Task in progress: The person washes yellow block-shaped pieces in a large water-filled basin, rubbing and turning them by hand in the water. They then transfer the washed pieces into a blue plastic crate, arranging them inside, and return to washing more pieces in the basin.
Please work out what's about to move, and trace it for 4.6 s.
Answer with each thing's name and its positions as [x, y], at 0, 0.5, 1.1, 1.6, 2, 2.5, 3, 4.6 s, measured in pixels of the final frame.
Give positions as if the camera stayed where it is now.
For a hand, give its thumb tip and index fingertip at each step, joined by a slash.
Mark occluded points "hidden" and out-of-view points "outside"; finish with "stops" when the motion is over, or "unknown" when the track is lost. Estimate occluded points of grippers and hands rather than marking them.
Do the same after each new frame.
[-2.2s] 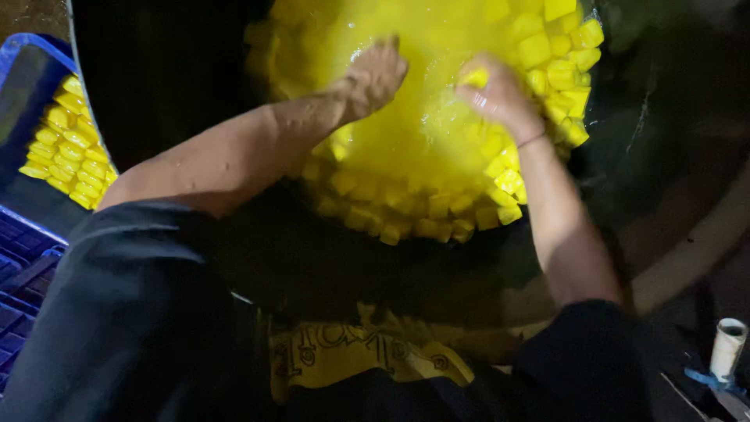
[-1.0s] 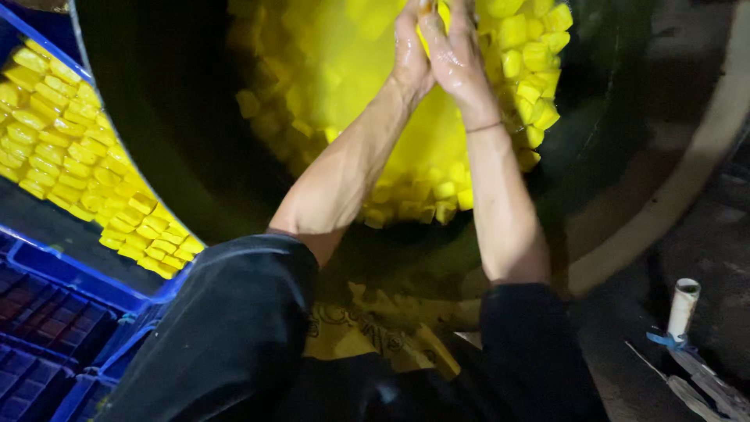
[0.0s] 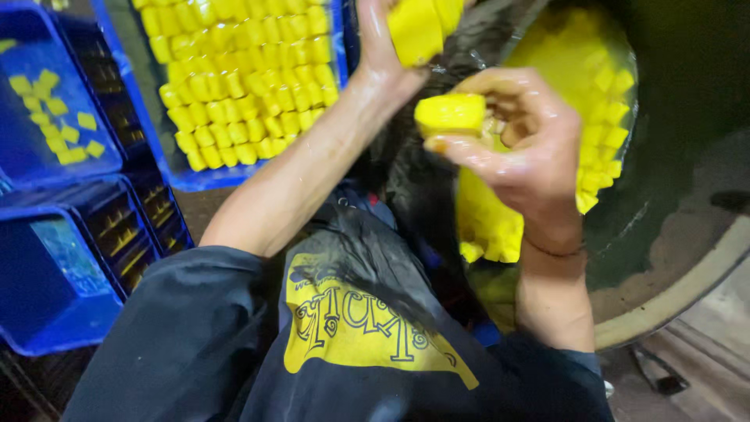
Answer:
yellow tofu block: [451, 114] [304, 55] hidden hidden hidden hidden hidden hidden
stack of yellow tofu blocks: hidden hidden hidden hidden hidden [527, 124] [546, 116] [439, 9]
left hand: outside [270, 26]/[311, 30] [303, 71]/[295, 70] [502, 168]/[508, 158] [413, 170]/[424, 162] [527, 132]/[531, 123] [544, 111]/[551, 97] outside
right hand: [430, 131]/[454, 75] [291, 67]/[295, 48] [298, 77]/[308, 46] [508, 196]/[529, 183] [466, 199]/[466, 191] unknown

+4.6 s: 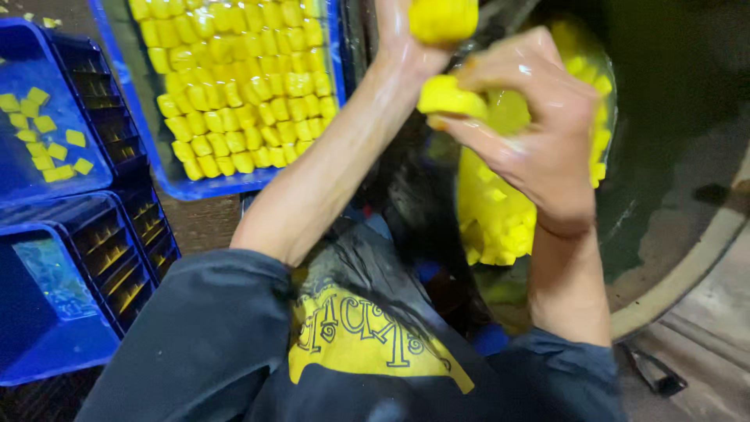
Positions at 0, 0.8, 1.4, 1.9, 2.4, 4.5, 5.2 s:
stack of yellow tofu blocks: hidden hidden hidden hidden [495, 187] [414, 38] hidden
yellow tofu block: hidden hidden hidden hidden hidden [427, 111] [282, 36]
left hand: outside [259, 135]/[231, 103] [243, 79]/[192, 53] [454, 159]/[450, 159] [434, 170]/[438, 166] outside [223, 30]/[249, 19]
right hand: [438, 109]/[468, 63] [182, 71]/[209, 29] [294, 116]/[289, 80] [452, 205]/[464, 183] [484, 183]/[487, 176] [411, 116]/[452, 57] [253, 50]/[283, 22]

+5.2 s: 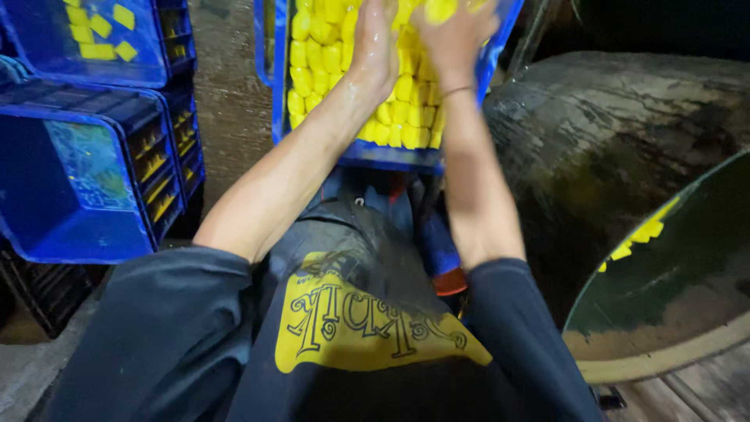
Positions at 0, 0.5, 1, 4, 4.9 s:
left hand: outside [440, 20]/outside [567, 227]/[564, 224] [576, 24]/[604, 38] [366, 82]/[358, 40]
right hand: [407, 15]/outside [522, 117]/[530, 78] [540, 227]/[556, 215] [606, 201]/[662, 164] outside

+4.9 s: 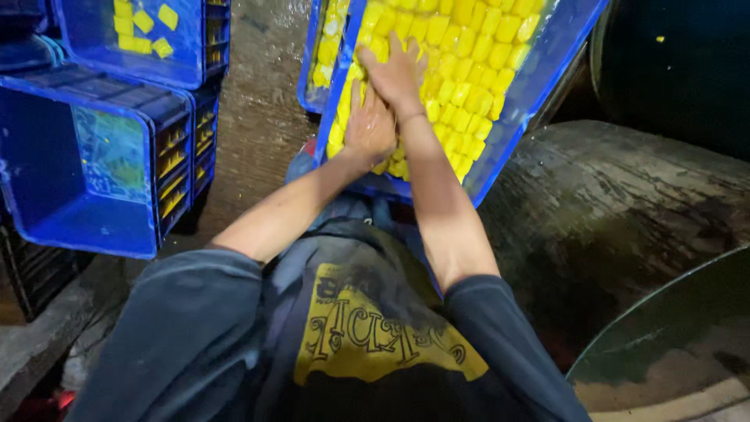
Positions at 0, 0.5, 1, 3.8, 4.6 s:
yellow tofu block: hidden hidden hidden [676, 286] [475, 55]
left hand: [402, 125]/[400, 86] [491, 75]/[480, 35] [528, 262]/[524, 257] unknown
right hand: [354, 30]/[398, 4] [529, 210]/[543, 169] [518, 263]/[532, 256] [656, 282]/[710, 265] [453, 47]/[505, 25]

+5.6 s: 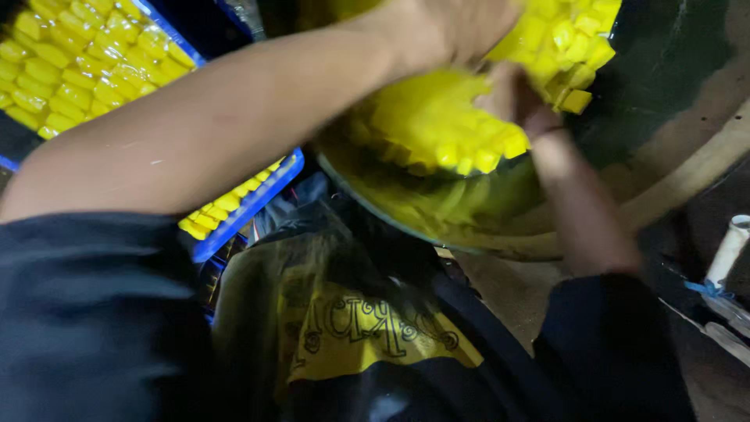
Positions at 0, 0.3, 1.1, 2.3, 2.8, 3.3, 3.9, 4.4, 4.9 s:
yellow tofu block: hidden hidden hidden hidden [444, 38] outside hidden hidden hidden
left hand: [491, 46]/[488, 38] [414, 106]/[410, 109] outside unknown
right hand: [463, 87]/[469, 52] [442, 87]/[440, 88] outside outside [427, 39]/[416, 21] [191, 118]/[126, 1] unknown

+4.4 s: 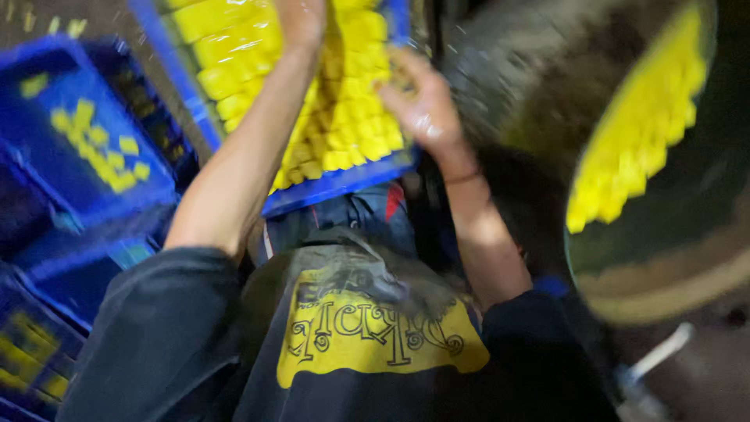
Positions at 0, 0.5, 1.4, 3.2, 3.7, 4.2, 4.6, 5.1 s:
yellow tofu block: hidden hidden hidden [599, 87] [367, 76] hidden hidden hidden
right hand: [377, 79]/[386, 40] [555, 176]/[563, 157] [581, 84]/[583, 76] [580, 100]/[589, 64] [357, 92]/[341, 37] [213, 32]/outside [284, 19]/[281, 5] [634, 164]/[653, 148]

